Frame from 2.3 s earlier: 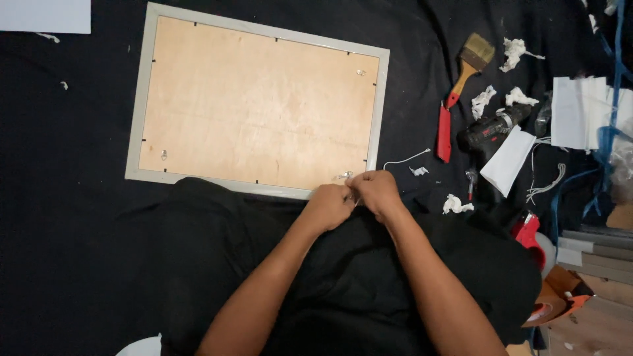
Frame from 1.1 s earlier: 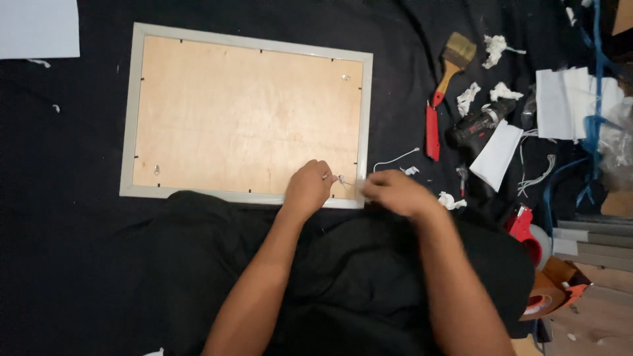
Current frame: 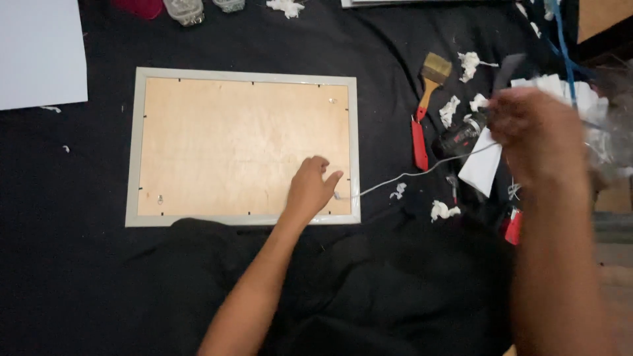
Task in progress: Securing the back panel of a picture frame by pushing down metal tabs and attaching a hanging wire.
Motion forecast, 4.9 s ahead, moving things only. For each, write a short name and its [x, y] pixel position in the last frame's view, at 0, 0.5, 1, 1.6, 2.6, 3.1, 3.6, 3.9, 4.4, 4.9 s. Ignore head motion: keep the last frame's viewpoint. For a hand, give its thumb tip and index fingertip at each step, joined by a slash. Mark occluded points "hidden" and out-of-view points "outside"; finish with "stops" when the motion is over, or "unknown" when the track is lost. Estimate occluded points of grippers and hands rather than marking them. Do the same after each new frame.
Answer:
white hanging string: [415, 174] [377, 162] [374, 152] [375, 163] [373, 158] [373, 158] [372, 166] [372, 165] [372, 165] [373, 158]
left hand: [340, 172]/[328, 165] [345, 110]/[331, 102] [341, 98]/[334, 107] [344, 106]/[336, 98] [339, 101]/[335, 99] [339, 101]/[333, 99] [335, 103]/[334, 96] [335, 99]/[335, 99] [339, 99]/[334, 94] [330, 97]/[328, 102]
right hand: [507, 98]/[502, 96] [368, 114]/[366, 110] [357, 116]/[357, 113] [360, 104]/[361, 104] [351, 104]/[350, 105] [349, 102]/[346, 103] [347, 102]/[343, 100] [344, 102]/[341, 100] [345, 103]/[344, 100] [344, 105]/[344, 95]

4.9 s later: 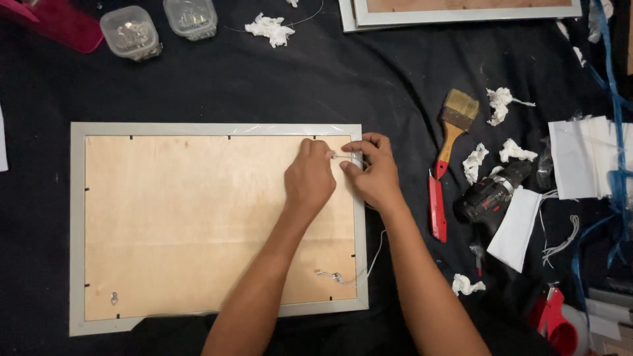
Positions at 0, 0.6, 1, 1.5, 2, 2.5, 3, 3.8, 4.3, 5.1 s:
white hanging string: [383, 231] [377, 221] [339, 205] [341, 214] [340, 211] [342, 208] [339, 203] [338, 208] [341, 202] [341, 212]
left hand: [327, 152]/[325, 156] [330, 169]/[324, 173] [348, 276]/[348, 274] [339, 276]/[343, 272] [328, 263]/[329, 263] [327, 273]/[326, 273] [341, 281]/[340, 279] [349, 196]/[329, 194] [344, 191]/[330, 190] [333, 220]/[336, 217]
right hand: [345, 162]/[346, 149] [348, 171]/[363, 143] [348, 226]/[368, 220] [349, 257]/[355, 256] [345, 298]/[354, 286] [345, 283]/[351, 273] [339, 276]/[347, 272] [364, 188]/[358, 183] [365, 201]/[355, 202] [354, 224]/[346, 228]

